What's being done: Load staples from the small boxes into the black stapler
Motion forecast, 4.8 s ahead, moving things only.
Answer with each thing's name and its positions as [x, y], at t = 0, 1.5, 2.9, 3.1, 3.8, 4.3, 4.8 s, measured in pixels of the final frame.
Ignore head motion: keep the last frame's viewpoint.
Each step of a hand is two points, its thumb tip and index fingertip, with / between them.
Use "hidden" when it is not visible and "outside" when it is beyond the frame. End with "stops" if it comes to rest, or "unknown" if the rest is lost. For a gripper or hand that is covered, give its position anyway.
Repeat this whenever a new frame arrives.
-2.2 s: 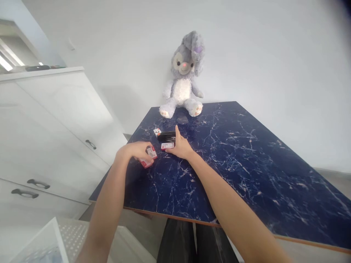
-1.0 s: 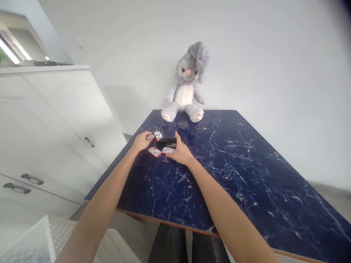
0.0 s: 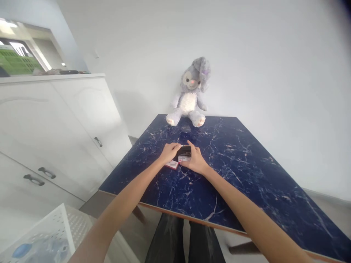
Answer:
black stapler: [184, 151] [201, 154] [200, 156] [197, 155] [196, 155] [200, 155] [200, 155]
red and white staple box: [172, 164] [172, 164] [172, 164] [172, 164] [177, 167] [184, 160] [186, 154]
red and white staple box: [184, 159] [201, 171] stops
left hand: [180, 145]/[183, 147] [182, 155]/[182, 154] [185, 157]/[184, 155] [184, 152]/[182, 153] [184, 149]/[182, 154] [180, 145]/[180, 149] [181, 149]/[187, 150]
right hand: [182, 163]/[188, 141] [210, 150]/[201, 151] [215, 159]/[210, 152] [202, 172]/[198, 164] [182, 186]/[181, 178] [196, 173]/[191, 168] [199, 172]/[191, 162]

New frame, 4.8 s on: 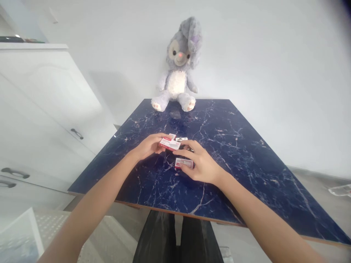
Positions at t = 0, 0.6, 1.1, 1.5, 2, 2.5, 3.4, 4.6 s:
right hand: [183, 164]/[174, 154] [186, 158]/[176, 153] [185, 157]/[179, 153] [186, 153]/[180, 150] [187, 152]/[185, 154] [188, 154]/[180, 149] [185, 155]/[183, 158] [184, 153]/[183, 155]

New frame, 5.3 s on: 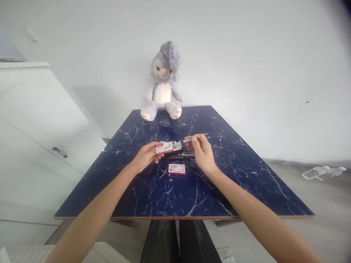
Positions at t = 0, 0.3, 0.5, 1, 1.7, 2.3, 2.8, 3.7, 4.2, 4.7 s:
red and white staple box: [165, 148] [163, 144] [166, 145] [172, 153] [172, 158] [177, 166] [167, 162] stops
left hand: [160, 147]/[162, 144] [159, 145]/[159, 142] [161, 149]/[162, 144] [165, 158]/[168, 150] [163, 163]/[169, 148] [172, 170]/[175, 159] [160, 154]/[161, 158] [162, 151]/[163, 145] stops

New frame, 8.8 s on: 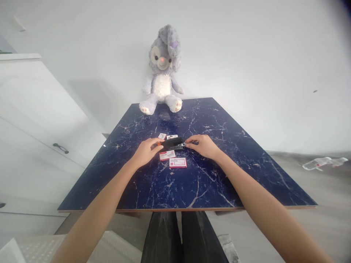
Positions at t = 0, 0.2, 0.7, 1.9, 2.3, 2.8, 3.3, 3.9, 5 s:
black stapler: [171, 143] [171, 143] [171, 144] [186, 140] [184, 139] [180, 144] stops
red and white staple box: [167, 155] [167, 155] [167, 155] hidden [175, 147] [176, 153] [176, 157] stops
red and white staple box: [178, 162] [178, 162] [178, 162] [178, 162] [178, 162] [178, 162] [182, 166] [174, 153] [173, 152]
left hand: [162, 146]/[164, 142] [162, 146]/[164, 141] [162, 147]/[164, 141] [179, 156]/[182, 148] [175, 155]/[174, 143] [177, 160]/[177, 149] [179, 176]/[174, 171] [177, 160]/[167, 158] [178, 162]/[177, 142]
right hand: [188, 144]/[186, 143] [187, 145]/[186, 144] [189, 145]/[186, 142] [195, 137]/[195, 125] [185, 141]/[184, 133] [182, 146]/[181, 138] stops

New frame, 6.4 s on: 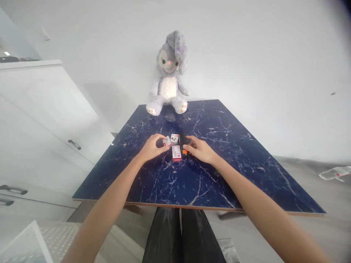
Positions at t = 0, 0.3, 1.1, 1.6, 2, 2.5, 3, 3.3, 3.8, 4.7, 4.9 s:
black stapler: [183, 145] [184, 144] [184, 144] [184, 143] [185, 144] [224, 123] [232, 123] [231, 124] [229, 124] stops
red and white staple box: [166, 142] [177, 148] [177, 148] [178, 151] [178, 150] [216, 132] [223, 131] stops
small white box with black picture: [174, 138] [174, 138] [174, 138] [176, 140] [176, 140] [214, 126] [219, 124] stops
left hand: [169, 147]/[167, 141] [179, 158]/[177, 149] [175, 152]/[177, 141] [176, 154]/[175, 136] [179, 160]/[176, 135] [219, 140]/[218, 122] [220, 139]/[221, 127] [210, 145]/[212, 139] [212, 145]/[215, 144] [187, 151]/[191, 147] [160, 142]/[158, 131]
right hand: [185, 145]/[185, 138] [185, 145]/[185, 138] [186, 145]/[185, 137] [186, 145]/[185, 138] [187, 144]/[185, 137] [219, 131]/[226, 122] [226, 127]/[234, 121] [236, 123]/[235, 121] [233, 124]/[229, 125] [229, 128]/[231, 127] [231, 127]/[234, 125]

